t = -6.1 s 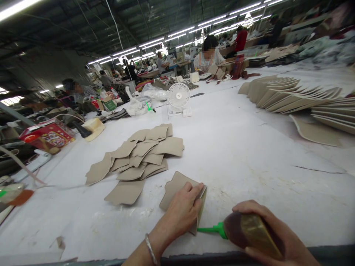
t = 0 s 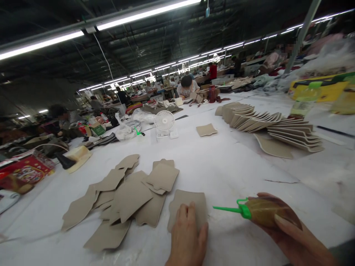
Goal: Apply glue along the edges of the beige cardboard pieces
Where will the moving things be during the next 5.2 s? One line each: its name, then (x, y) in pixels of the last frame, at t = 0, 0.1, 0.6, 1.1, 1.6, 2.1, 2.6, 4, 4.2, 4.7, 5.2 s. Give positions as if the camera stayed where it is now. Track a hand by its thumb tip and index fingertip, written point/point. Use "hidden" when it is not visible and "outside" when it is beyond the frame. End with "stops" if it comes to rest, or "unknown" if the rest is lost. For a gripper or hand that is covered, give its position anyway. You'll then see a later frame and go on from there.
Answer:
glue bottle with green nozzle: (267, 212) (269, 212) (267, 212) (258, 210) (240, 207) (243, 208) (242, 209) (243, 234) (244, 223) (245, 216) (248, 230)
left hand: (199, 225)/(192, 204) (204, 226)/(196, 204) (204, 226)/(199, 206) (197, 216)/(200, 205) (195, 212)/(205, 201) stops
right hand: (275, 215)/(264, 197) (275, 216)/(266, 196) (265, 212)/(262, 194) (252, 213)/(255, 191) (233, 213)/(233, 192) (237, 212)/(237, 193) (237, 213)/(237, 195) (238, 236)/(236, 212) (240, 229)/(240, 209) (242, 220)/(243, 201) (244, 228)/(242, 208)

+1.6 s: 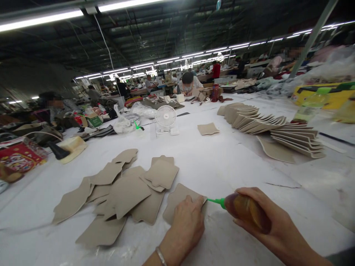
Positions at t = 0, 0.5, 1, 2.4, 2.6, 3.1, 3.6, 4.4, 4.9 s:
glue bottle with green nozzle: (245, 210) (248, 211) (247, 213) (246, 238) (247, 226) (248, 219) (250, 233) (250, 227) (247, 225)
right hand: (237, 216)/(238, 194) (240, 215)/(242, 195) (240, 216)/(241, 197) (241, 239)/(239, 214) (242, 232)/(242, 211) (244, 223)/(246, 203) (247, 232)/(245, 210) (247, 225)/(247, 205) (245, 231)/(245, 211)

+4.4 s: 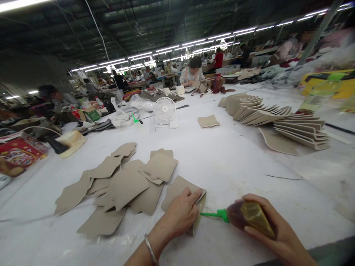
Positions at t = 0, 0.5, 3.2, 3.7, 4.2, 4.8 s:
glue bottle with green nozzle: (248, 218) (245, 216) hidden hidden (279, 208) (271, 208)
beige cardboard piece: (184, 199) (183, 199) (209, 120) stops
beige cardboard piece: (161, 166) (161, 166) (161, 166) (163, 161) (185, 208) (181, 203)
left hand: (195, 203)/(205, 191) (195, 204)/(204, 191) (226, 141)/(225, 141) (163, 171)/(165, 164) (178, 189)/(185, 181) (197, 215)/(193, 194)

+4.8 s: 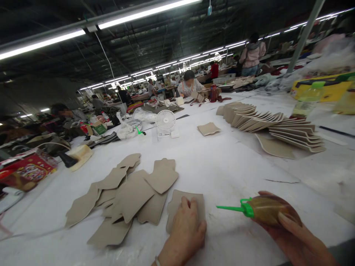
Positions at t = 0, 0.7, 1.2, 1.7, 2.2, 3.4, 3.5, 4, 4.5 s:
glue bottle with green nozzle: (269, 211) (267, 210) (247, 206) (232, 202) (231, 207) (237, 208) (237, 214) (238, 219) (235, 236)
beige cardboard piece: (185, 211) (185, 201) (180, 200) (180, 202) (180, 202) (181, 204) stops
left hand: (201, 221)/(196, 201) (193, 215)/(197, 200) (192, 206)/(202, 196) (193, 207)/(203, 200) (193, 207)/(203, 201) (193, 208)/(202, 201) (193, 208)/(202, 200) (192, 208)/(202, 198) (193, 209)/(200, 197)
right hand: (277, 210)/(264, 194) (278, 206)/(268, 192) (241, 210)/(243, 187) (225, 209)/(225, 188) (225, 212)/(223, 191) (233, 212)/(235, 194) (232, 216)/(234, 197) (232, 226)/(233, 206) (232, 235)/(232, 213)

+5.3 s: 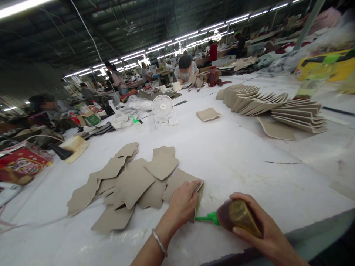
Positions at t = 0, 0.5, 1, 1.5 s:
glue bottle with green nozzle: (237, 217) (236, 212) (238, 208) (241, 190)
right hand: (235, 217)/(234, 196) (232, 214)/(232, 194) (233, 212)/(232, 192) (236, 194)/(240, 179)

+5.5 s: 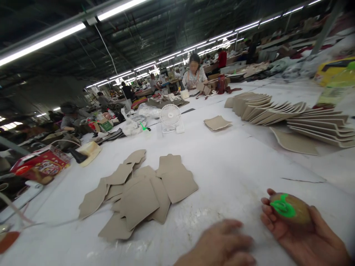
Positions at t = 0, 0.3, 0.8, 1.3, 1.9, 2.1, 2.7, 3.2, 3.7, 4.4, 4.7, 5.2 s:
glue bottle with green nozzle: (291, 211) (289, 209) (291, 210) (290, 210) (289, 210) (288, 210) (288, 211) (289, 211) (284, 205) (253, 207) (253, 204) (256, 200)
beige cardboard piece: (179, 183) (176, 178) (194, 205) (197, 212) (199, 203) (199, 203) (200, 203) (197, 199) (196, 203) stops
right hand: (304, 203)/(278, 196) (300, 204)/(278, 194) (303, 204)/(281, 194) (304, 204)/(281, 194) (303, 204)/(281, 194) (302, 204)/(281, 194) (304, 204)/(283, 195) (305, 204)/(285, 196) (277, 214)/(280, 186) (245, 212)/(244, 190) (245, 209)/(245, 187) (247, 204)/(251, 183)

